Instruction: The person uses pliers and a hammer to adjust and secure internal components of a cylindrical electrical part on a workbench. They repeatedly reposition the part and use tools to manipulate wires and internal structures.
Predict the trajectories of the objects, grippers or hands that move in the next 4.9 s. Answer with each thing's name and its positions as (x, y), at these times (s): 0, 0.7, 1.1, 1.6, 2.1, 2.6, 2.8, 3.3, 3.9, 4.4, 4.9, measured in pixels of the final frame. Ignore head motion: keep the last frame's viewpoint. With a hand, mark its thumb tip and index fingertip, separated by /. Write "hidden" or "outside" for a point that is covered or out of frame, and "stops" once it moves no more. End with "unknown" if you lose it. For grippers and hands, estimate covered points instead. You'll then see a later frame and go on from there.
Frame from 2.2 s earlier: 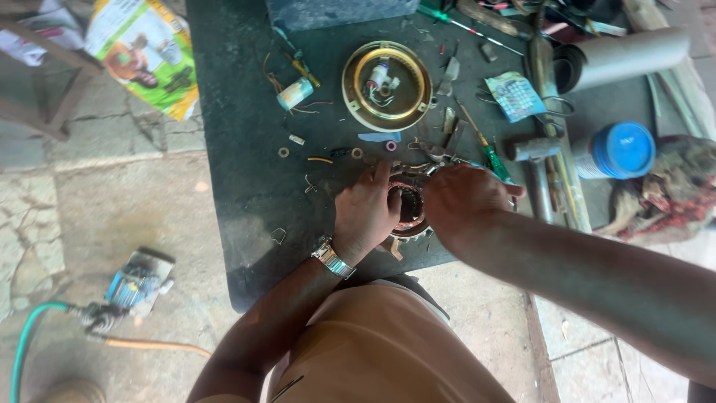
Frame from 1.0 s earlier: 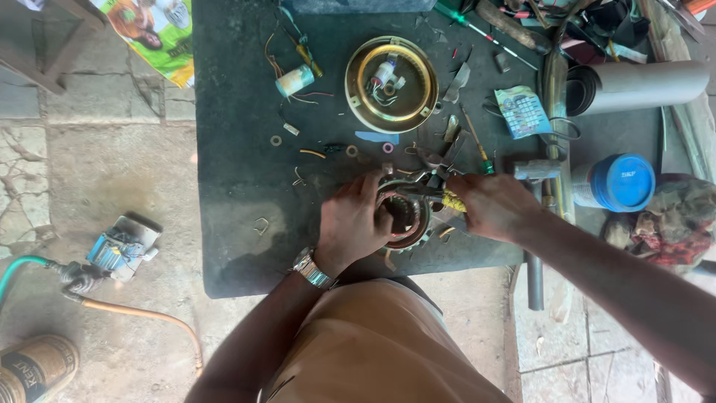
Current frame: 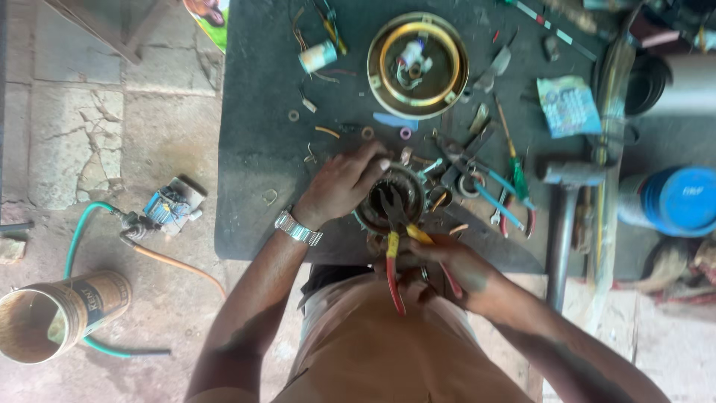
pliers with red and yellow handles: (403, 234) (403, 233) (407, 229) (425, 219) (446, 221) (461, 227) (449, 239) (452, 267) (544, 263) (463, 249) (442, 247)
finned cylindrical motor stator housing: (389, 200) (393, 202) (393, 199) (390, 197) (386, 202) (385, 197) (393, 192) (407, 182) (404, 190) (389, 196) (383, 196)
left hand: (386, 163)/(383, 156) (389, 167)/(384, 159) (389, 164)/(383, 157) (388, 158)/(380, 157) (387, 164)/(386, 156) (382, 156)/(386, 149) (407, 176)/(410, 156) (488, 280)/(490, 251) (394, 177)/(397, 149) (390, 166)/(402, 150) (355, 171)/(358, 157)
right hand: (414, 241)/(388, 245) (412, 238)/(386, 241) (406, 239)/(403, 253) (417, 245)/(424, 254) (473, 237)/(464, 216) (474, 227)/(478, 175) (487, 247)/(472, 193) (478, 269)/(484, 250) (527, 266)/(538, 215) (444, 282)/(452, 242) (434, 271)/(423, 260)

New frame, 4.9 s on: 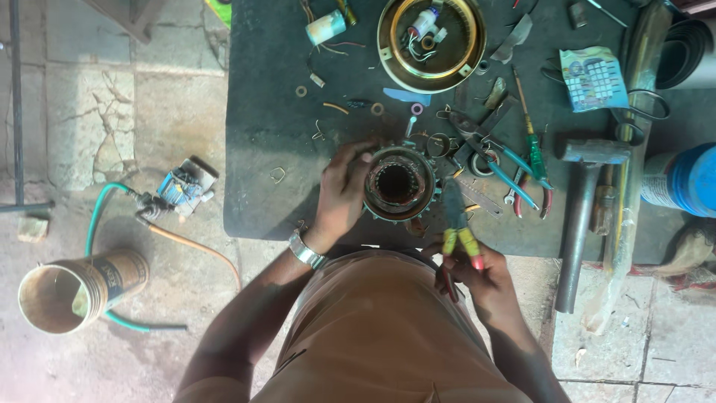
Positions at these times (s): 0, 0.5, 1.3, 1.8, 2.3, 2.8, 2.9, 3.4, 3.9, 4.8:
pliers with red and yellow handles: (459, 237) (451, 245) (444, 238) (451, 243) (463, 236) (466, 230) (467, 230) (482, 216) (482, 209) (471, 219)
left hand: (370, 158)/(373, 143) (375, 167)/(371, 158) (358, 203)/(377, 197) (350, 206)/(370, 194) (359, 207)/(368, 189) (380, 209)/(381, 188) (380, 201)/(382, 186) (372, 198)/(362, 173) (368, 185)/(350, 149) (376, 195)/(375, 162)
right hand: (450, 262)/(439, 250) (445, 266)/(436, 266) (439, 253)/(426, 255) (445, 258)/(434, 253) (460, 252)/(448, 251) (466, 247)/(452, 250) (467, 245)/(452, 249) (483, 233)/(469, 223) (482, 225)/(468, 219) (471, 231)/(456, 229)

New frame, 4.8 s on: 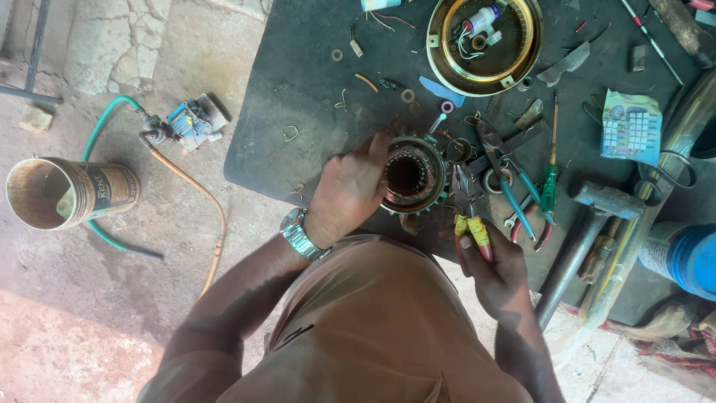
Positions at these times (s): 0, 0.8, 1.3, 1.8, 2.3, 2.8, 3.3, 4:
pliers with red and yellow handles: (468, 224) (471, 222) (471, 225) (471, 212) (525, 235) (518, 236) (477, 237) (477, 214)
left hand: (378, 175)/(385, 141) (374, 169)/(388, 144) (371, 168)/(380, 150) (381, 170)/(385, 149) (424, 167)/(450, 133) (399, 166)/(436, 133) (412, 139)/(429, 108) (366, 111)/(406, 119)
right hand: (464, 236)/(450, 231) (466, 235)/(458, 235) (465, 238)/(459, 231) (482, 232)/(482, 192) (522, 248)/(536, 225) (514, 253)/(527, 230) (463, 264)/(462, 241) (433, 247)/(452, 219)

